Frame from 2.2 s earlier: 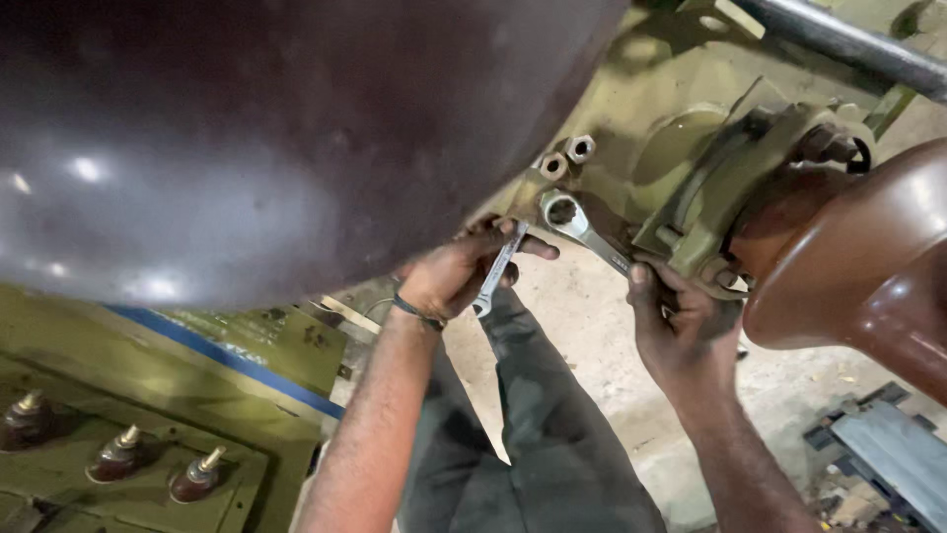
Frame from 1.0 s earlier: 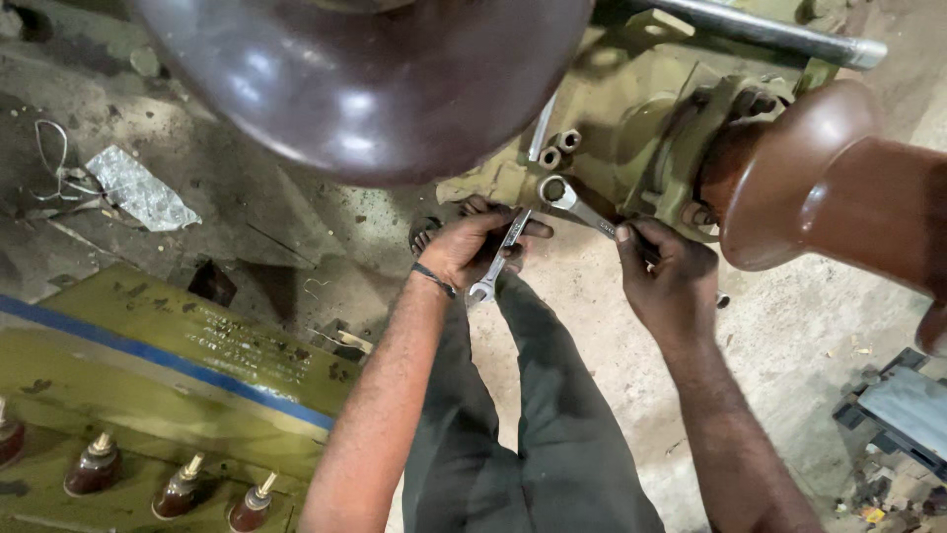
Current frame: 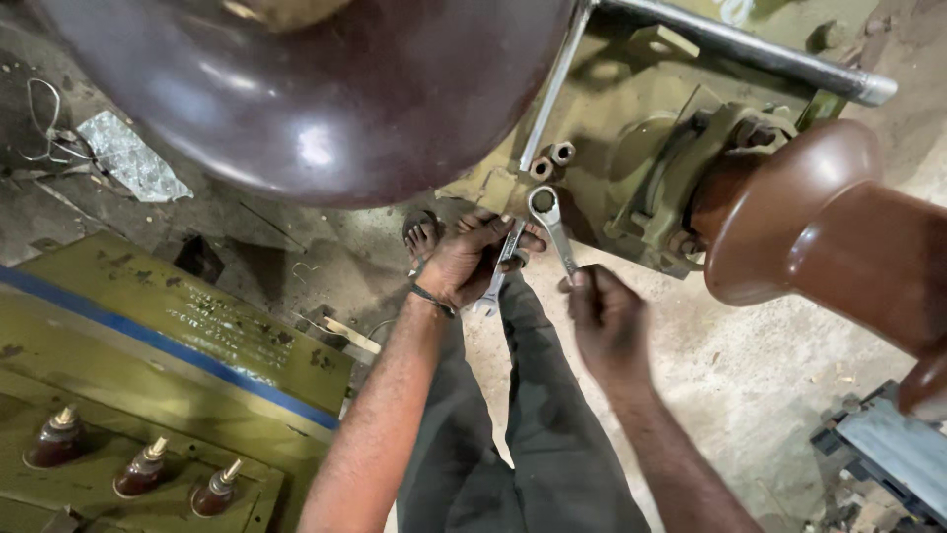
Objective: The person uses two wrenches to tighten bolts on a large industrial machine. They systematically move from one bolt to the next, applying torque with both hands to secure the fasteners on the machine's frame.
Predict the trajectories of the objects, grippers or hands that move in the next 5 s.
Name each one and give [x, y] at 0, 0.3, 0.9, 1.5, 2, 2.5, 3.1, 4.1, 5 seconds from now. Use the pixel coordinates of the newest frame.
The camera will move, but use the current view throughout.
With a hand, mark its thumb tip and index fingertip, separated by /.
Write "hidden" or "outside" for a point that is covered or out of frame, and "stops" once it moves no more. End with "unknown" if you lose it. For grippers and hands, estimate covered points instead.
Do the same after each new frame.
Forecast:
long silver ring wrench: [573, 278] [459, 287] [600, 272] [596, 271] [502, 294] [579, 292] [609, 269] [586, 293] [615, 254]
left hand: [507, 222]/[523, 229] [489, 248]/[509, 250] [505, 221]/[523, 222] [510, 232]/[528, 215] [511, 239]/[531, 214] [513, 234]/[531, 211] [506, 234]/[525, 208] [514, 225]/[517, 186] [515, 196]/[515, 188]
right hand: [582, 276]/[571, 287] [490, 256]/[459, 264] [605, 268]/[590, 287] [613, 293]/[608, 317] [491, 324]/[472, 355] [593, 320]/[593, 362] [632, 291]/[643, 336] [587, 332]/[560, 347] [643, 273]/[646, 293]

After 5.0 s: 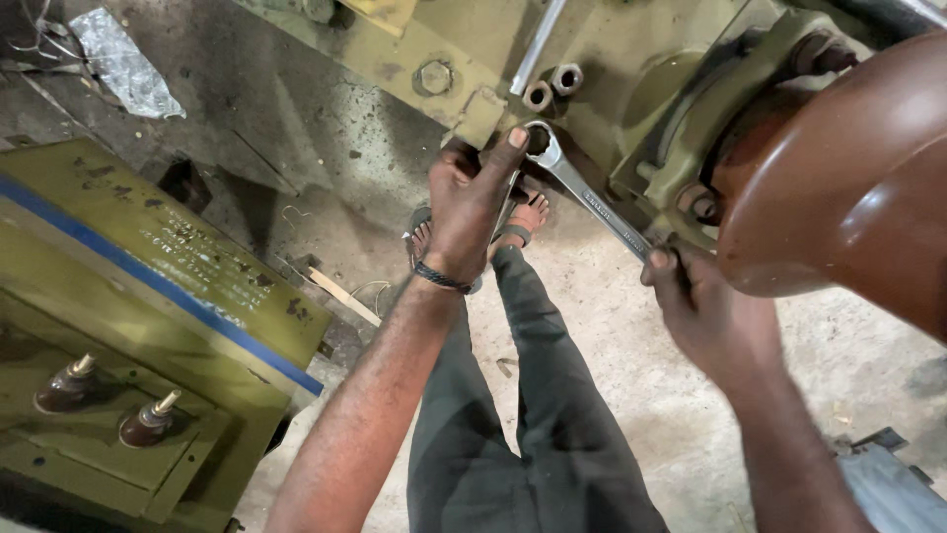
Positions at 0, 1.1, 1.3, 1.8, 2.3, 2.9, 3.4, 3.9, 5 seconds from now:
long silver ring wrench: [621, 230] [568, 246] [574, 240] [641, 223] [616, 235] [584, 253] [622, 216] stops
small silver open-end wrench: [505, 204] [523, 183] [524, 182] [515, 184] [523, 191] [516, 168] [516, 177] [512, 175] [503, 186]
left hand: [513, 138]/[517, 133] [519, 194]/[520, 226] [522, 190]/[530, 218] [524, 196]/[533, 215] [524, 139]/[517, 199] [518, 110]/[516, 163] [515, 128]/[543, 150] [516, 131]/[542, 154] [505, 138]/[516, 171]
right hand: [650, 255]/[650, 280] [552, 312]/[564, 323] [574, 321]/[570, 320] [690, 260]/[699, 277] [657, 264]/[658, 289] [604, 288]/[614, 307] [685, 253]/[685, 274] [679, 254]/[676, 263] [688, 256]/[719, 247]

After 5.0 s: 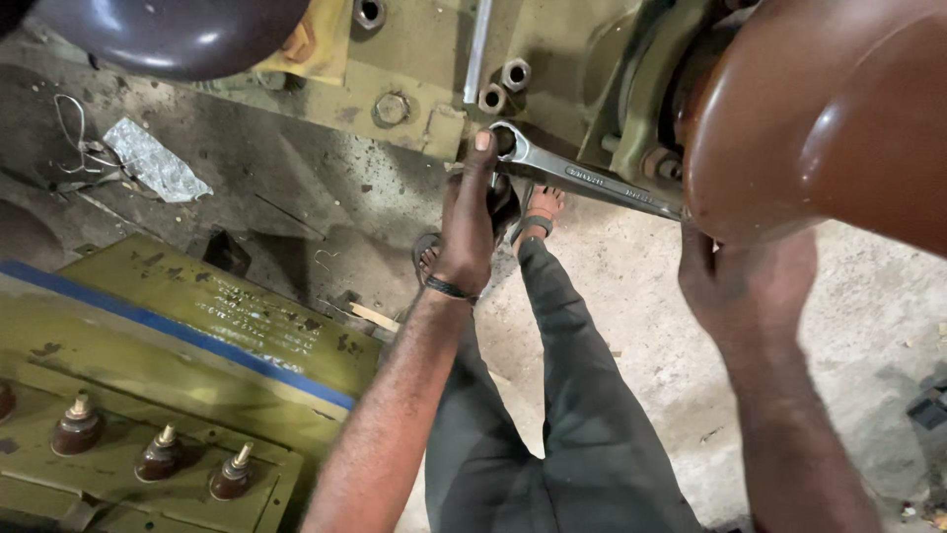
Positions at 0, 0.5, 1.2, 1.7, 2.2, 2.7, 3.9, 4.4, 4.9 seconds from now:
long silver ring wrench: [614, 188] [616, 183] [592, 219] [624, 178] [608, 185] [609, 174] [672, 258] [680, 212] [638, 281]
small silver open-end wrench: [493, 185] [499, 150] [498, 167] [497, 180] [491, 183] [496, 150] [502, 216] [525, 244] [536, 244]
left hand: [481, 138]/[502, 167] [481, 105]/[499, 149] [500, 102]/[520, 139] [484, 135]/[503, 169] [472, 130]/[480, 196] [477, 114]/[497, 158] [505, 216]/[510, 231] [554, 208]/[549, 211] [567, 181]/[572, 195]
right hand: [694, 208]/[725, 191] [679, 226]/[690, 216] [614, 287]/[633, 282] [708, 204]/[719, 210] [675, 212]/[709, 183] [670, 232]/[692, 223] [666, 235]/[682, 232] [701, 222]/[735, 186] [640, 261]/[622, 275]

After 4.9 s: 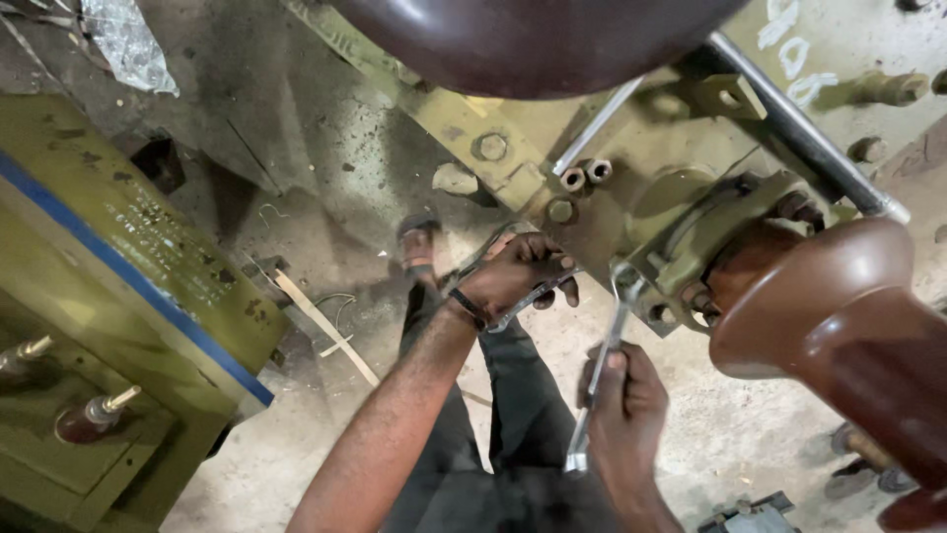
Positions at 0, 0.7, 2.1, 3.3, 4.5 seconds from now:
long silver ring wrench: [602, 367] [536, 343] [634, 338] [639, 338] [540, 352]
small silver open-end wrench: [525, 301] hidden [537, 294] [550, 303] [563, 301]
left hand: [573, 260]/[571, 274] [578, 280]/[594, 273] [572, 264]/[586, 263] [576, 264]/[591, 261] [579, 271]/[593, 255]
right hand: [610, 352]/[591, 357] [565, 330]/[544, 331] [628, 333]/[618, 342] [640, 344]/[622, 342] [565, 345]/[540, 341]

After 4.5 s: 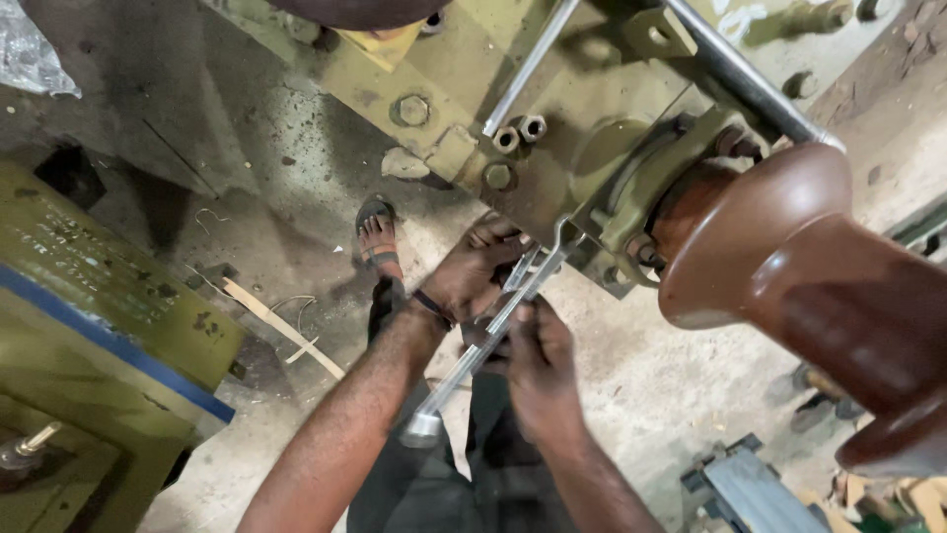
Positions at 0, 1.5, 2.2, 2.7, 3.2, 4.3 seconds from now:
long silver ring wrench: [497, 329] [523, 334] [516, 332] [587, 309] [584, 311] [599, 301]
small silver open-end wrench: [518, 274] [536, 270] [522, 258] [529, 271] [533, 273] [491, 294]
left hand: [530, 241]/[543, 223] [542, 237]/[540, 219] [530, 230]/[531, 214] [531, 234]/[544, 229] [535, 235]/[545, 239] [515, 253]/[537, 232]
right hand: [522, 319]/[497, 317] [541, 315]/[515, 331] [532, 323]/[507, 339] [593, 312]/[575, 330] [584, 315]/[567, 333] [603, 311]/[600, 311]

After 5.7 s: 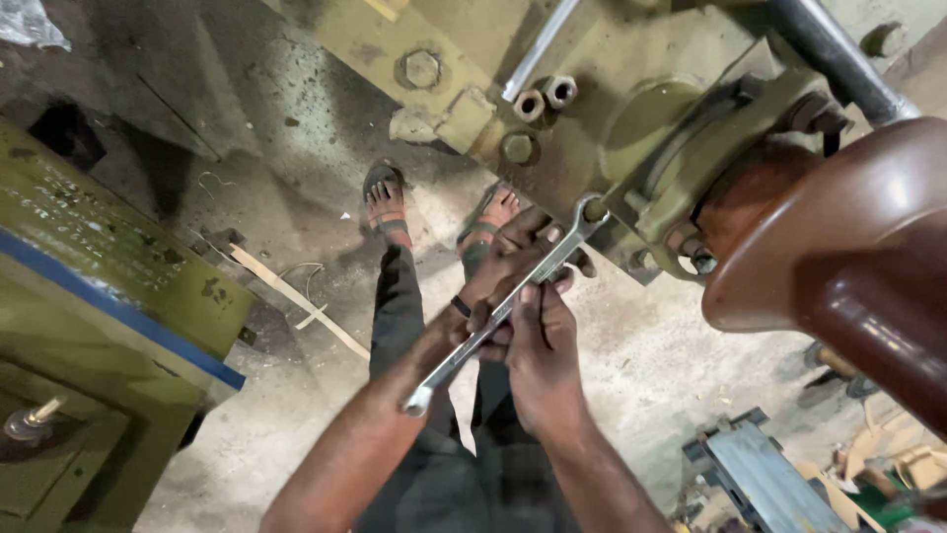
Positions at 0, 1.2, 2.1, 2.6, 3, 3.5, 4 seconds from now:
long silver ring wrench: [506, 308] [656, 280] [662, 283] [534, 308] [644, 279] [504, 312] [641, 276]
left hand: [549, 230]/[565, 212] [539, 215]/[551, 201] [547, 215]/[554, 220] [561, 197]/[559, 222] [560, 194]/[549, 225] [554, 200]/[553, 223] [557, 201]/[545, 230]
right hand: [538, 303]/[514, 301] [664, 284]/[663, 283] [672, 289]/[671, 297] [554, 302]/[527, 311] [652, 284]/[648, 302] [525, 315]/[504, 312] [650, 290]/[665, 293]

